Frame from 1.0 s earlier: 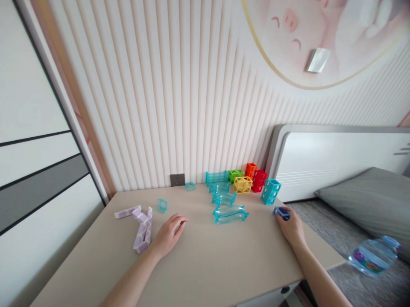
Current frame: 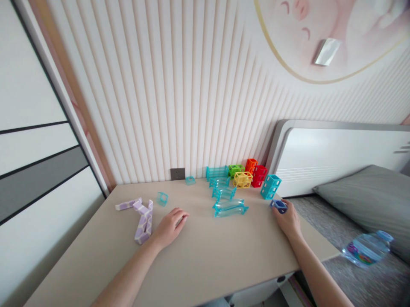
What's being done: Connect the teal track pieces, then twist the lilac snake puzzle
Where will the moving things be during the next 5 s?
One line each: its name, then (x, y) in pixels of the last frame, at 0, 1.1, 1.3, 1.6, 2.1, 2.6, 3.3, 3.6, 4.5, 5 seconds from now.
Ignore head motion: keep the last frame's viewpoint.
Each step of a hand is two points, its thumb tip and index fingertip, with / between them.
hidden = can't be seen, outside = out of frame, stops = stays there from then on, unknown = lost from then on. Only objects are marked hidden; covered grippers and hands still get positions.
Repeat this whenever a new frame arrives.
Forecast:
small teal track connector: (162, 198) (162, 198) (162, 198) (162, 198) (163, 200) (169, 202) (176, 201) stops
flat teal track connector: (190, 180) (190, 180) (190, 180) (190, 180) (187, 179) (179, 187) (181, 203) (177, 205) (176, 203) (177, 200)
left hand: (185, 217)/(189, 218) (179, 210)/(184, 206) (172, 206)/(174, 195) (168, 212)/(168, 195) (169, 212)/(171, 197) (169, 208)/(171, 203) (177, 202)/(173, 198) (175, 202)/(170, 197) (170, 200)/(167, 194) (175, 203)/(170, 194)
right hand: (274, 206)/(281, 201) (272, 203)/(274, 195) (212, 204)/(208, 195) (183, 191)/(180, 181) (184, 190)/(184, 181) (181, 194)/(177, 189) (181, 206)/(179, 203) (183, 206)/(178, 202) (177, 211)/(181, 196) (179, 208)/(182, 195)

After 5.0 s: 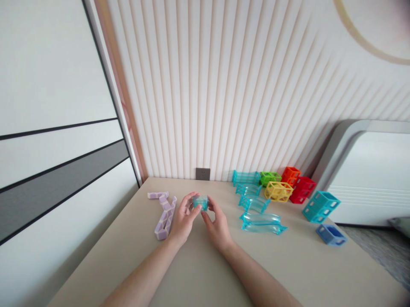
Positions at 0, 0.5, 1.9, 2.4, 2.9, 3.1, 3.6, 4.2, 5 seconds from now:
small teal track connector: (199, 203) (201, 202) (204, 199) (203, 198) (203, 204) (204, 205) (204, 207) (203, 207) (215, 194)
flat teal track connector: (204, 204) (206, 203) (205, 200) (206, 199) (205, 206) (205, 207) (205, 209) (205, 209) (216, 196)
left hand: (200, 205)/(196, 194) (201, 206)/(198, 197) (202, 208)/(199, 197) (200, 205)/(196, 194) (199, 210)/(203, 200) (199, 212)/(203, 201) (198, 213)/(203, 201) (198, 213)/(202, 204) (211, 199)/(214, 191)
right hand: (204, 211)/(207, 197) (205, 209)/(209, 197) (208, 204)/(209, 197) (209, 204)/(208, 197) (209, 211)/(207, 206) (210, 212)/(208, 208) (210, 215)/(209, 212) (210, 213)/(208, 203) (206, 213)/(201, 208)

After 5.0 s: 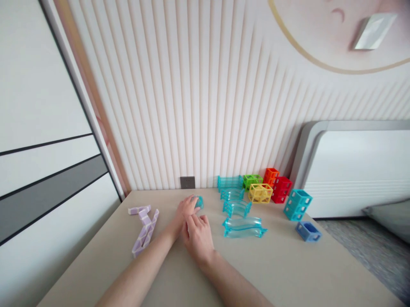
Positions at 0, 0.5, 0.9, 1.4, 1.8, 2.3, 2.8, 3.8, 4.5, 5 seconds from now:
small teal track connector: (199, 202) (211, 190) stops
flat teal track connector: (200, 205) (211, 193) (210, 191) stops
lilac snake puzzle: (145, 228) (145, 228) (145, 228) (145, 228) (145, 228) (143, 232) (173, 212) (184, 213) (177, 213) (178, 211)
left hand: (196, 207)/(199, 199) (209, 195)/(210, 187) (209, 193)/(209, 185) (205, 191)/(206, 184) (158, 203)/(157, 204) (150, 216)/(146, 209) (170, 203)/(161, 194) (184, 224)/(185, 220) (187, 227)/(188, 226) (186, 226)/(186, 224)
right hand: (187, 223)/(182, 219) (194, 218)/(189, 210) (194, 217)/(189, 210) (192, 219)/(186, 209) (191, 218)/(184, 210) (185, 227)/(177, 222) (172, 230)/(168, 233) (185, 233)/(185, 224) (189, 229)/(185, 226) (189, 229)/(187, 222)

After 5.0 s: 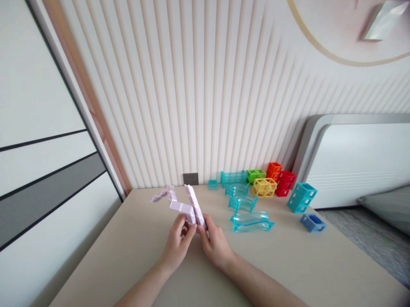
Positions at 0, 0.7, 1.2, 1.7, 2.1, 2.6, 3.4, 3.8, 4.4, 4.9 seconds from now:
lilac snake puzzle: (186, 209) (180, 226) (182, 234) (183, 238) (185, 235) (180, 224) (186, 226) (187, 221) (191, 219) (192, 219)
left hand: (195, 224)/(195, 222) (189, 224)/(191, 213) (194, 231)/(192, 217) (191, 228)/(193, 217) (190, 225)/(192, 214) (182, 225)/(184, 214) (191, 230)/(191, 214) (189, 225)/(190, 211) (186, 220)/(190, 211) (184, 223)/(192, 215)
right hand: (199, 226)/(196, 219) (204, 213)/(197, 214) (201, 217)/(194, 227) (199, 221)/(191, 228) (197, 222)/(194, 222) (192, 236)/(187, 236) (205, 211)/(192, 227) (202, 214)/(193, 229) (197, 221)/(194, 230) (196, 226)/(193, 231)

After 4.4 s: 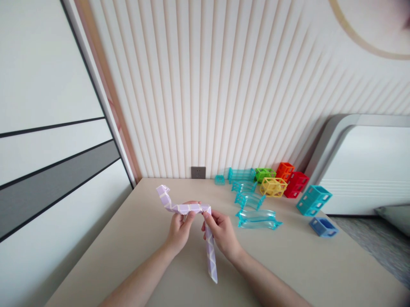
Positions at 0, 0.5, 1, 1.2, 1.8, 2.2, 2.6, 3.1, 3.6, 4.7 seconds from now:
lilac snake puzzle: (199, 209) (201, 209) (200, 210) (200, 210) (202, 215) (205, 208) (204, 208) (213, 198) (213, 208) (218, 206)
left hand: (194, 210)/(197, 202) (192, 212)/(199, 206) (200, 212)/(201, 210) (199, 213)/(199, 209) (194, 211)/(195, 208) (192, 207)/(192, 203) (193, 211)/(193, 204) (179, 202)/(185, 194) (193, 212)/(196, 204) (198, 215)/(194, 211)
right hand: (204, 211)/(200, 220) (203, 216)/(200, 221) (204, 214)/(198, 224) (209, 208)/(197, 223) (208, 212)/(195, 224) (208, 214)/(203, 218) (212, 211)/(204, 222) (233, 199)/(229, 207) (228, 201)/(219, 200) (217, 205)/(221, 203)

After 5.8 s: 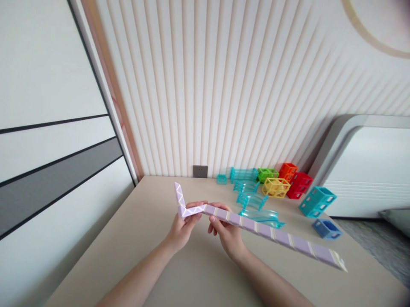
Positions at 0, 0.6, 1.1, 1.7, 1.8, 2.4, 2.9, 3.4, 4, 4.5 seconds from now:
lilac snake puzzle: (224, 215) (218, 227) (227, 225) (233, 215) (233, 213) (235, 215) (236, 214) (225, 230) (231, 226) (235, 225)
left hand: (199, 213)/(201, 204) (200, 210)/(202, 204) (202, 215)/(203, 207) (201, 218)/(205, 209) (201, 220)/(205, 210) (196, 213)/(203, 210) (191, 205)/(193, 200) (193, 204)/(194, 194) (194, 207)/(195, 196) (191, 214)/(195, 198)
right hand: (210, 216)/(213, 207) (208, 223)/(206, 211) (207, 222)/(206, 210) (213, 215)/(212, 212) (215, 212)/(213, 211) (218, 214)/(215, 212) (219, 212)/(218, 210) (208, 221)/(206, 209) (211, 215)/(208, 208) (215, 216)/(215, 211)

